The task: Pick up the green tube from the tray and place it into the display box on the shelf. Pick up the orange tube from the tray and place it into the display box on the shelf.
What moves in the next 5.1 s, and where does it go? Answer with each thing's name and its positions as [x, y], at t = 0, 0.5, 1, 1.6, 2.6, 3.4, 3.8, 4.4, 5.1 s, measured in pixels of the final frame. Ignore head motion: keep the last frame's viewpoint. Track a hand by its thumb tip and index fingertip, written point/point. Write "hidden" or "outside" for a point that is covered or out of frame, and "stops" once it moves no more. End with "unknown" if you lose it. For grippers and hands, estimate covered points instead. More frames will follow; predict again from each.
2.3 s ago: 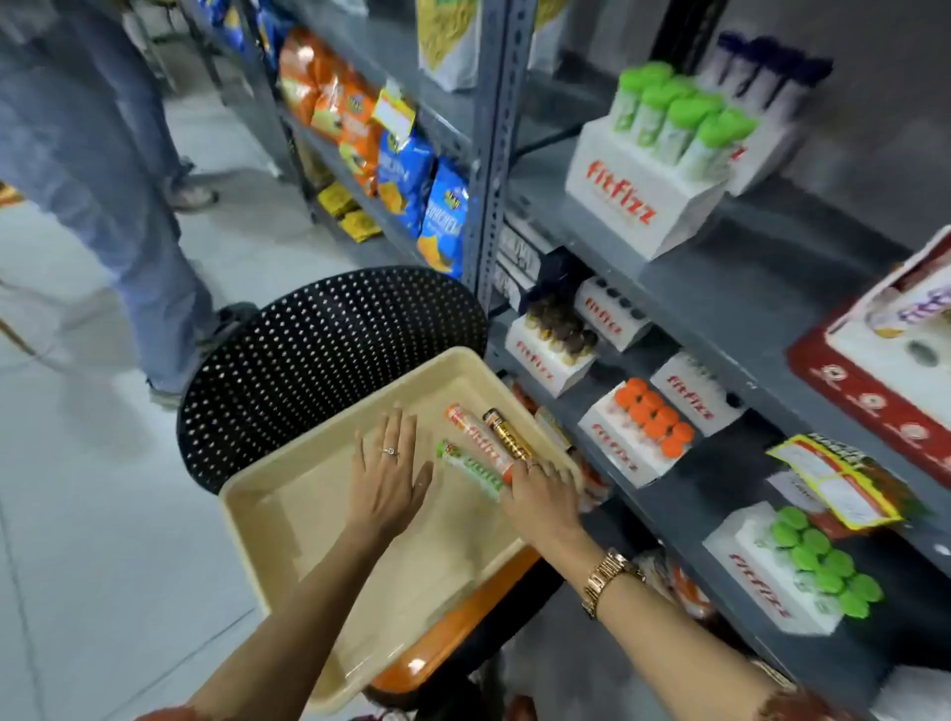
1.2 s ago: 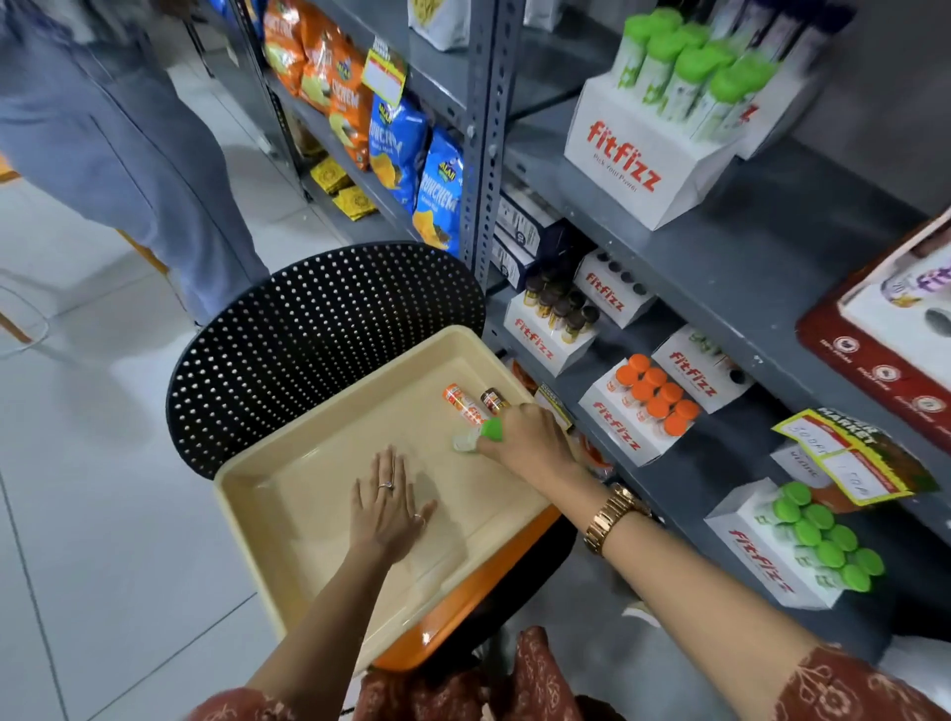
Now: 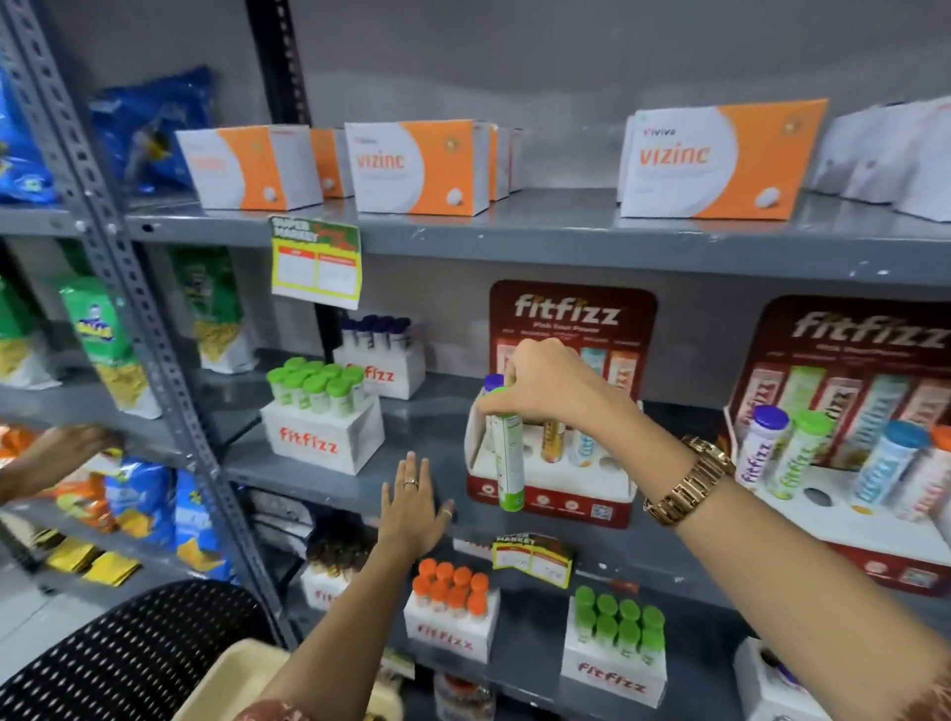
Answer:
green fitfizz tube: [508, 458] [529, 421] [527, 418] stops
orange fitfizz tube: outside outside outside outside outside outside outside [270, 686] [505, 482]
left hand: [449, 495]/[421, 454] [470, 499]/[445, 471] [471, 499]/[445, 471] [471, 499]/[446, 471] [359, 576]/[335, 543] outside outside outside [432, 520]/[417, 482]
right hand: [487, 404]/[532, 401] [525, 397]/[525, 390] [523, 388]/[507, 371] [519, 395]/[505, 356] [421, 494]/[409, 486] outside outside [284, 682]/[319, 660] [495, 422]/[525, 433]

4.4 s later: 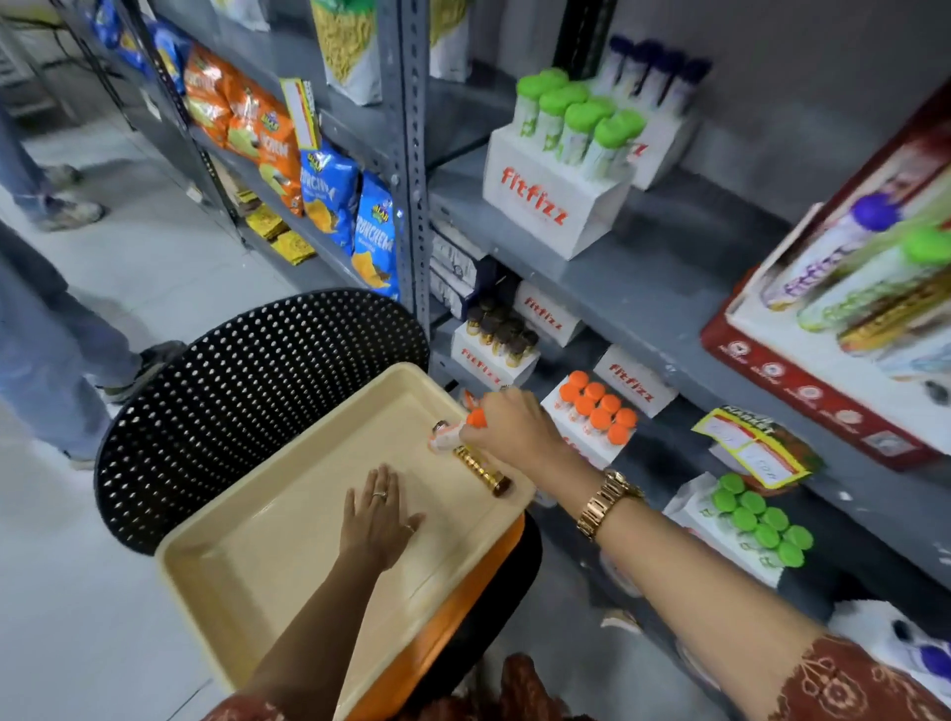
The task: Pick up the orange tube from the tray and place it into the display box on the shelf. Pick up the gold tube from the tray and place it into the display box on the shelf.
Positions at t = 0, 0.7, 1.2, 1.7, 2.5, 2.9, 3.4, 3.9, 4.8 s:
orange fitfizz tube: [458, 430] [919, 382] outside outside outside outside outside stops
gold fitfizz tube: [475, 464] [475, 464] [475, 464] [475, 464] [475, 464] [475, 464] [475, 464] [475, 464] [461, 448]
left hand: [422, 501]/[393, 462] [658, 353]/[653, 302] [721, 352]/[696, 308] [720, 357]/[695, 311] [719, 358]/[695, 311] [720, 358]/[695, 311] [686, 356]/[668, 312] [489, 416]/[476, 380] [426, 522]/[397, 480]
right hand: [462, 428]/[499, 428] [935, 280]/outside outside outside outside outside outside [593, 389]/[584, 377] [491, 489]/[497, 475]

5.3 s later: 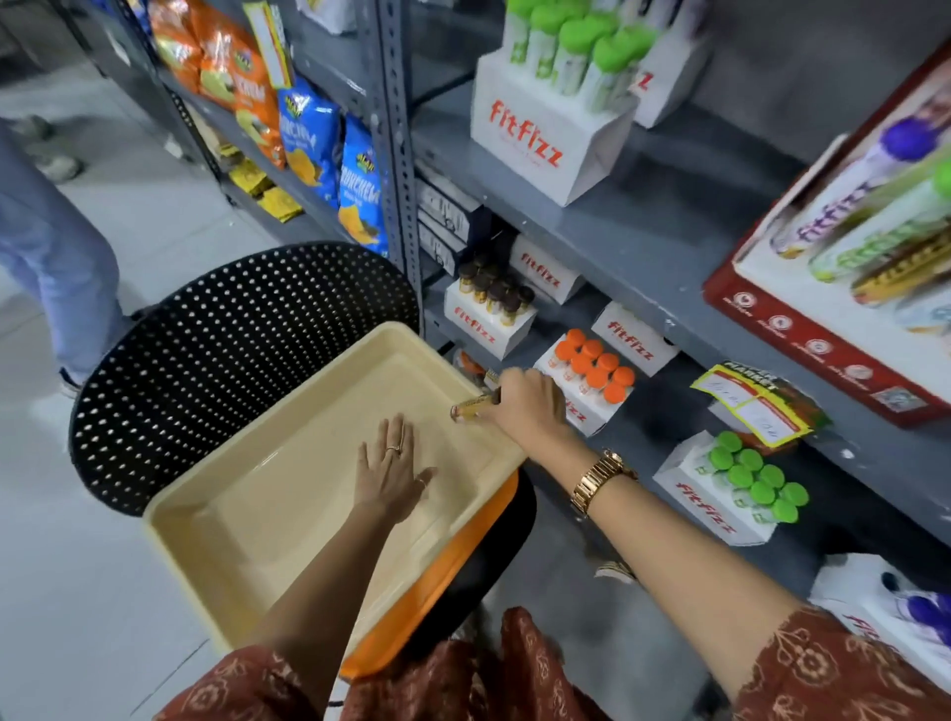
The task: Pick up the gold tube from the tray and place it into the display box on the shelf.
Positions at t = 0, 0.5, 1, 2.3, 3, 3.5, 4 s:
gold fitfizz tube: [477, 404] [763, 422] outside outside outside outside outside
left hand: [433, 462]/[405, 418] [588, 376]/[587, 328] [950, 440]/outside outside stops
right hand: [463, 411]/[500, 401] [729, 349]/[761, 345] outside outside outside outside outside

